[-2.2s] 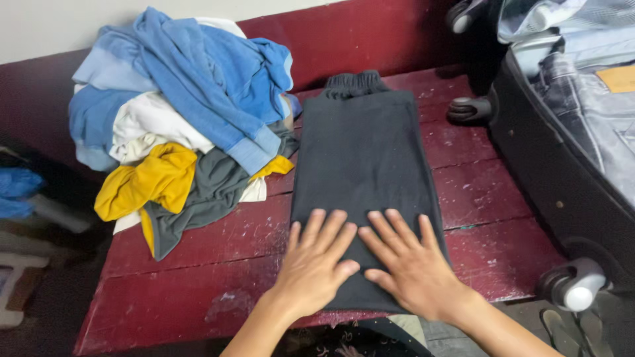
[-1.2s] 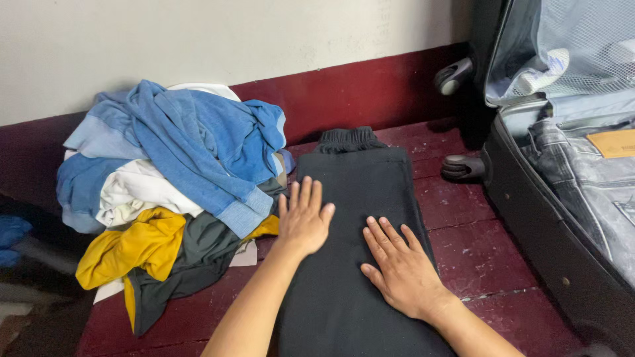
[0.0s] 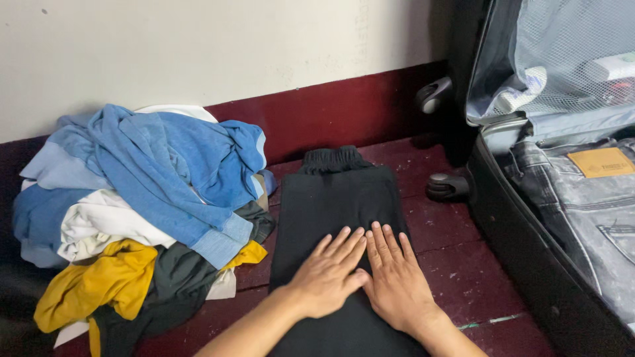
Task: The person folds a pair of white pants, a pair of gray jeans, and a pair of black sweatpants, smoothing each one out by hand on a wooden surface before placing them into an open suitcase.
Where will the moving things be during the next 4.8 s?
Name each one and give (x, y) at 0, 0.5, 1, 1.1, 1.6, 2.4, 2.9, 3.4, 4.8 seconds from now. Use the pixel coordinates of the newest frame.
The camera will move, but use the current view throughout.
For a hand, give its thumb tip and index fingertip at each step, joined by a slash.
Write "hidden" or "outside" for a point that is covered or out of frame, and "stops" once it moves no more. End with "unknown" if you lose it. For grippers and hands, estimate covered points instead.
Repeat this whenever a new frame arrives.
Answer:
black sweatpants: (342, 263) (342, 263) (342, 263) (342, 263) (342, 263) (355, 269) (349, 258) (348, 272) (349, 265)
left hand: (360, 268)/(357, 231) (330, 214)/(328, 186) (336, 214)/(336, 189) (328, 208)/(322, 182) (336, 290)/(333, 255) (295, 209)/(284, 201) (297, 204)/(279, 192) (303, 230)/(296, 216) (299, 198)/(290, 195)
right hand: (362, 270)/(370, 230) (358, 270)/(371, 231) (360, 270)/(371, 231) (361, 270)/(371, 231) (369, 262)/(370, 221) (392, 197)/(392, 188) (386, 184)/(389, 179) (378, 206)/(388, 189) (390, 185)/(386, 184)

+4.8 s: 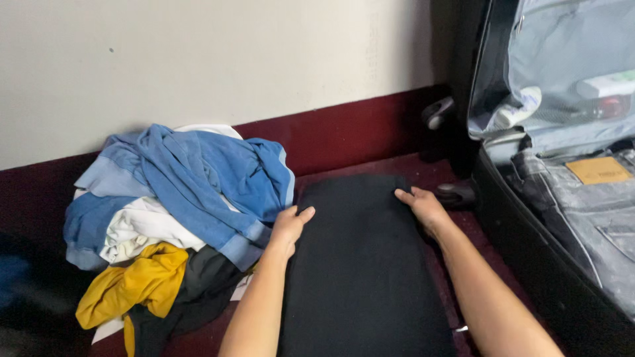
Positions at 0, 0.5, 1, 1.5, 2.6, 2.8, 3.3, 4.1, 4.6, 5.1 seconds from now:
black sweatpants: (360, 273) (360, 287) (354, 275) (354, 287) (351, 283) stops
left hand: (312, 208)/(303, 206) (306, 247)/(310, 245) (296, 283)/(305, 276) outside outside/(346, 330) outside/(312, 315) (342, 248)/(327, 222) (347, 217)/(327, 195) (355, 224)/(340, 203) (353, 230)/(343, 208)
right hand: (397, 194)/(394, 194) (402, 212)/(405, 209) (410, 246)/(417, 237) (438, 346)/(419, 336) outside/(366, 337) outside/(377, 350) (357, 285)/(352, 249) (363, 255)/(376, 222) (362, 239)/(362, 211) (361, 235)/(360, 209)

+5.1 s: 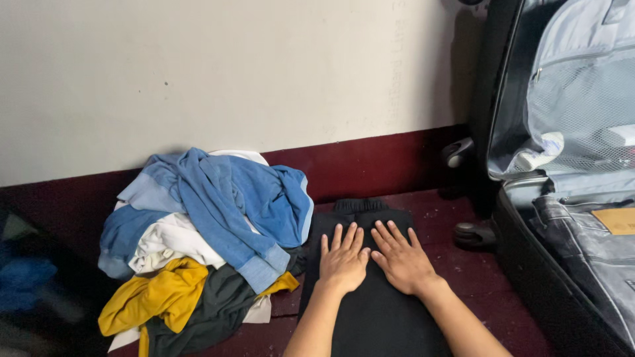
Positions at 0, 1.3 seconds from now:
left hand: (366, 252)/(357, 229) (355, 233)/(341, 209)
right hand: (374, 257)/(374, 232) (366, 233)/(380, 210)

